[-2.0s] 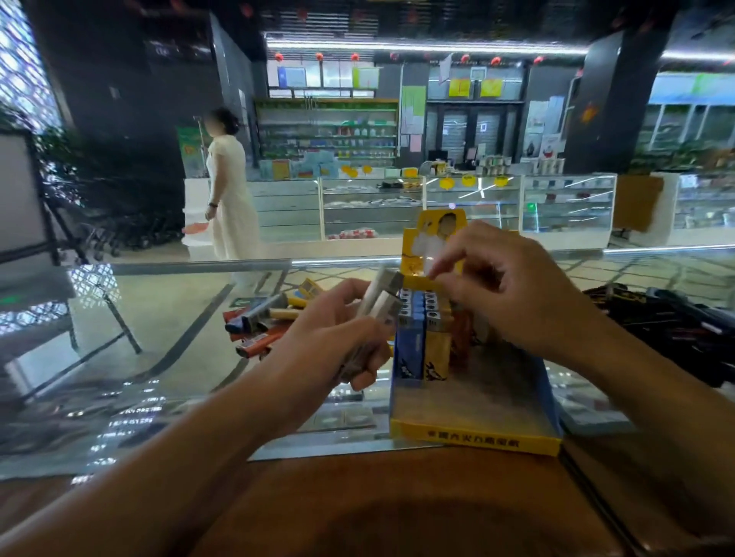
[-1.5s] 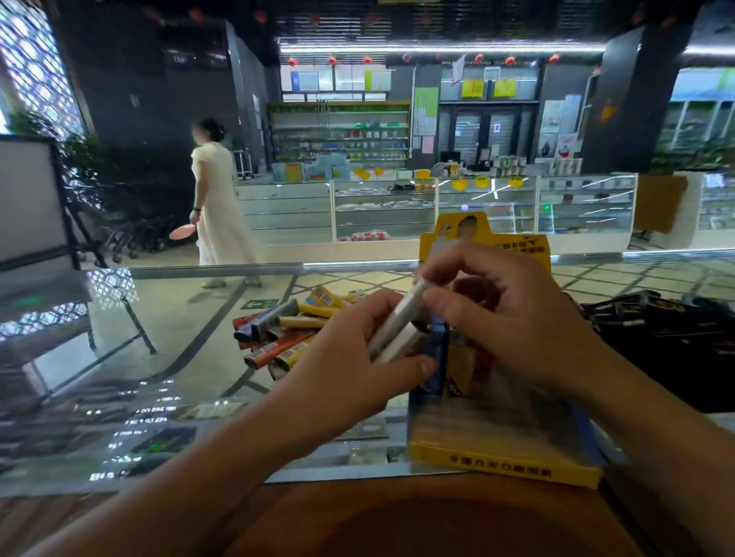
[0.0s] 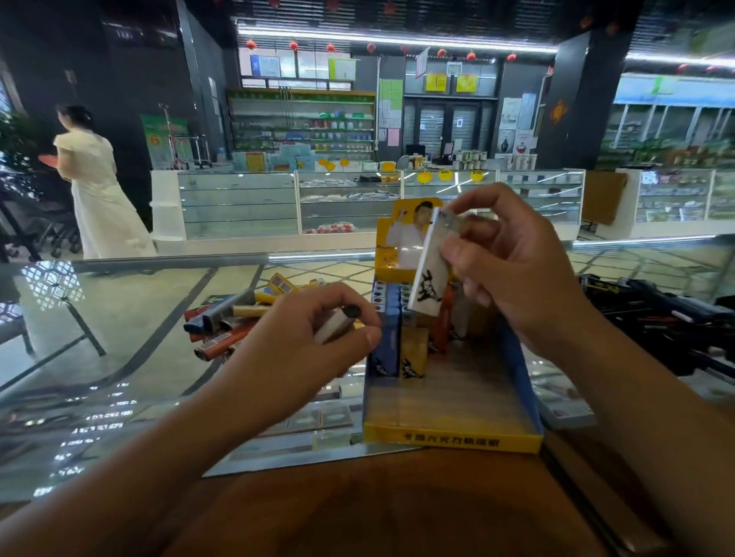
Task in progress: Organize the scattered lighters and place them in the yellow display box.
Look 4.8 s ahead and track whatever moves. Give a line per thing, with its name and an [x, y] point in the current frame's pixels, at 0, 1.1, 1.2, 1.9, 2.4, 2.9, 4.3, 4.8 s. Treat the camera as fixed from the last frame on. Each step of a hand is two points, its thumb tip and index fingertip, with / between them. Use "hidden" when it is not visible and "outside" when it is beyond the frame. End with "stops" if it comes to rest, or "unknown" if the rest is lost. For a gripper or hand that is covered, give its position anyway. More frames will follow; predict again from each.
white lighter: [433, 264] [461, 312] [461, 314] [462, 321] hidden hidden hidden hidden
white lighter: [335, 325] [346, 355] [345, 356] [348, 351] [382, 329] [379, 301] [440, 297] [469, 306]
left hand: [381, 333]/[380, 334] [382, 368]/[380, 352] [382, 370]/[380, 356] [381, 361]/[388, 358] [398, 338]/[399, 348] [378, 331]/[383, 313] [414, 348]/[436, 323] [389, 390]/[370, 316]
right hand: [440, 242]/[450, 218] [458, 298]/[449, 268] [457, 302]/[445, 270] [449, 299]/[455, 275] [407, 325]/[399, 297] [414, 317]/[430, 304] [426, 302]/[441, 282] [458, 295]/[473, 259]

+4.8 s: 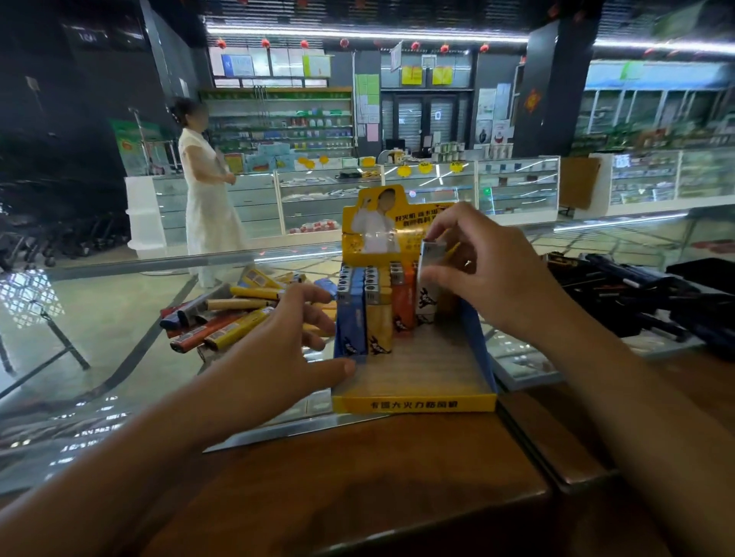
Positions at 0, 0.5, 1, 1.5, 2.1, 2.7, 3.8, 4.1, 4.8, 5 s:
white lighter: [430, 283] [427, 297] stops
orange lighter: hidden hidden hidden hidden hidden hidden hidden hidden [134, 322] [133, 304]
left hand: [358, 365]/[337, 298] [360, 368]/[347, 303] [357, 364]/[345, 303] [300, 319]/[283, 289] [220, 311]/[207, 306] [214, 335]/[216, 286] [207, 348]/[210, 306] [192, 350]/[205, 313] [153, 340]/[160, 301] [151, 334]/[148, 279]
right hand: [417, 273]/[430, 239] [418, 293]/[419, 259] [415, 300]/[422, 274] [412, 268]/[413, 261] [149, 487]/[169, 409] [146, 485]/[158, 411] [203, 442]/[182, 404] [208, 443]/[189, 422] [188, 458]/[187, 439] [198, 431]/[173, 394]

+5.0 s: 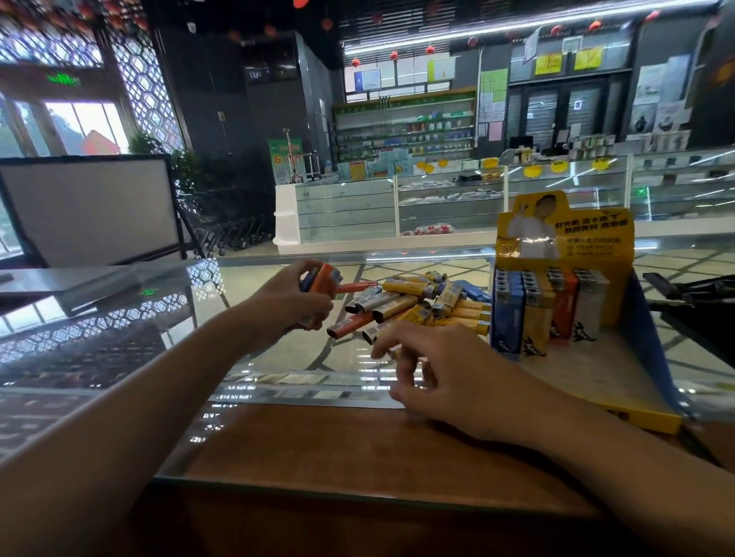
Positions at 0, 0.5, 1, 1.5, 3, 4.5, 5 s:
orange lighter: hidden [463, 272] [547, 284] [612, 267] [567, 317] hidden hidden
orange lighter: hidden hidden hidden [505, 300] [480, 320] [570, 310] [574, 321]
orange lighter: [322, 287] [440, 290] [514, 291] [496, 297] [472, 311] [530, 330] [546, 333]
blue lighter: [308, 281] [422, 280] [495, 291] [482, 289] [459, 303] [516, 318] [538, 317]
left hand: [334, 312]/[330, 269] [469, 314]/[471, 243] [540, 331]/[556, 256] [523, 332]/[530, 268] [502, 327]/[494, 299] [582, 361]/[550, 299] [608, 363]/[590, 284]
right hand: [384, 389]/[368, 357] [477, 261]/[474, 236] [555, 257]/[567, 258] [641, 224]/[635, 225] [564, 295]/[565, 286] [576, 272]/[581, 264] [575, 261]/[570, 264]

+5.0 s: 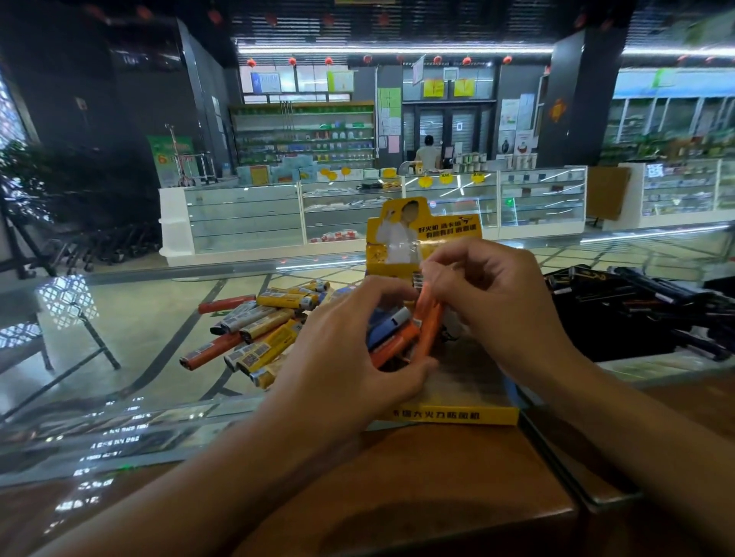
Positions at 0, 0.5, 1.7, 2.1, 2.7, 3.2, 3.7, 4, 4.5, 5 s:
orange lighter: [430, 325] [418, 292] [428, 327] [429, 329] [431, 333] [433, 336] [433, 336] hidden hidden hidden
orange lighter: [395, 343] [368, 316] [334, 307] [374, 327] [384, 329] [420, 311] [448, 290] [443, 316] [432, 331] [425, 337]
blue lighter: [387, 327] [351, 307] [319, 300] [352, 321] [359, 320] [374, 330] [339, 308] [343, 325] [340, 311] [374, 330]
left hand: [450, 369]/[431, 289] [395, 320]/[395, 288] [358, 306]/[356, 295] [417, 338]/[392, 313] [422, 357]/[405, 296] [422, 344]/[411, 302] [373, 315]/[369, 286] [374, 336]/[361, 307] [362, 314]/[368, 298] [414, 360]/[419, 303]
right hand: [425, 266]/[422, 269] [433, 268]/[443, 265] [422, 311]/[420, 287] [402, 311]/[403, 292] [410, 311]/[409, 263] [432, 275]/[426, 277] [466, 253]/[471, 244] [444, 287]/[452, 267] [421, 322]/[422, 299] [405, 317]/[398, 275]

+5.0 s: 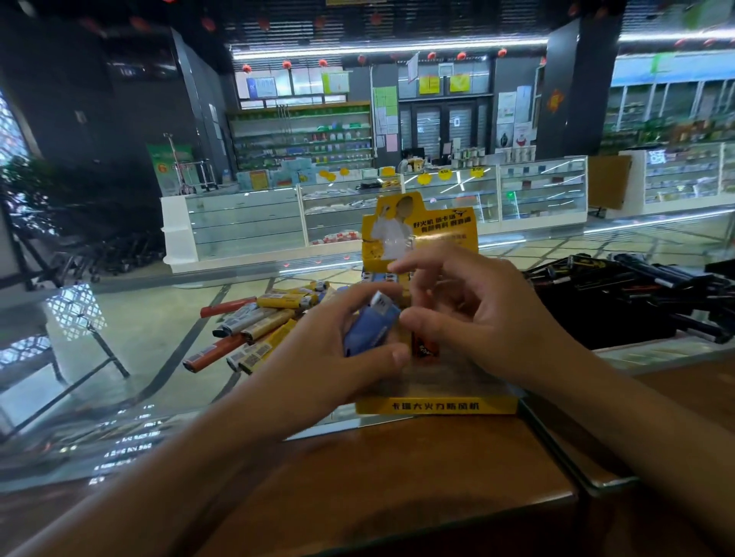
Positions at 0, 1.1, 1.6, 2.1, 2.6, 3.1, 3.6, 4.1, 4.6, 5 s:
blue lighter: [371, 325] [406, 295] [374, 325] stops
yellow lighter with barcode: hidden hidden hidden hidden hidden [277, 301] [291, 298] [284, 306] [283, 309] [254, 285]
yellow lighter: hidden hidden hidden hidden hidden hidden [291, 323] [283, 321] [283, 324] [262, 299]
left hand: [410, 353]/[414, 297] [361, 336]/[338, 279] [371, 403]/[367, 312] [375, 407]/[366, 311] [273, 315]/[268, 293] [274, 354]/[265, 308] [294, 342]/[285, 302] [283, 340]/[278, 317] [291, 341]/[288, 315] [276, 315]/[274, 303]
right hand: [399, 310]/[391, 270] [413, 289]/[413, 250] [373, 323]/[366, 286] [370, 338]/[362, 298] [357, 350]/[342, 306] [229, 480]/[222, 413] [230, 482]/[227, 419] [253, 440]/[235, 390] [251, 456]/[258, 424] [247, 427]/[246, 388]

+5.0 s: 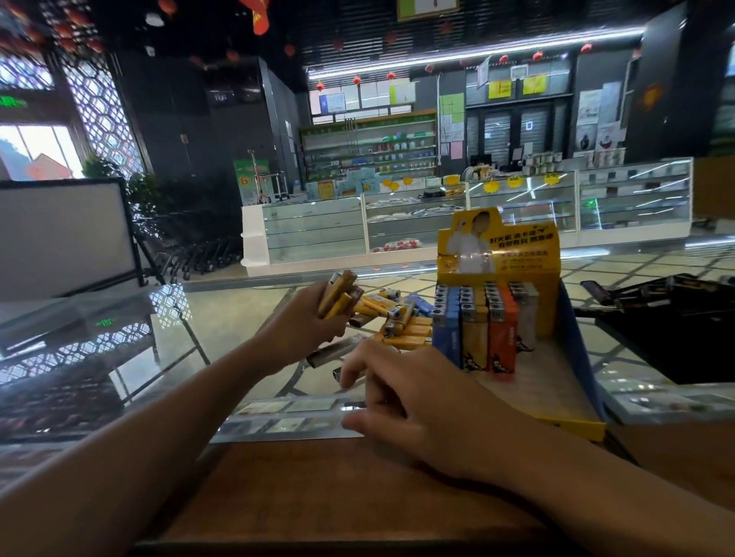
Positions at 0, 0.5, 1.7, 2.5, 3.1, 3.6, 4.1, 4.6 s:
orange lighter: hidden [433, 287] [506, 287] [513, 329] [505, 345] [503, 349] stops
yellow lighter with barcode: [335, 292] [389, 261] [436, 291] [410, 327] [397, 316] [386, 297] [406, 312] [394, 307]
yellow lighter: [341, 304] [408, 278] [459, 308] [420, 344] [416, 329] [408, 335] [435, 316] [456, 301]
left hand: [353, 320]/[352, 309] [432, 290]/[418, 276] [481, 321]/[471, 320] [441, 361]/[434, 340] [426, 340]/[427, 340] [427, 330]/[430, 320] [443, 348]/[430, 334] [437, 326]/[446, 343]
right hand: [337, 418]/[336, 384] [458, 258]/[462, 239] [515, 263]/[514, 250] [509, 314]/[516, 284] [496, 343]/[497, 301] [421, 302]/[425, 279] [434, 270]/[431, 262] [453, 275]/[473, 266]

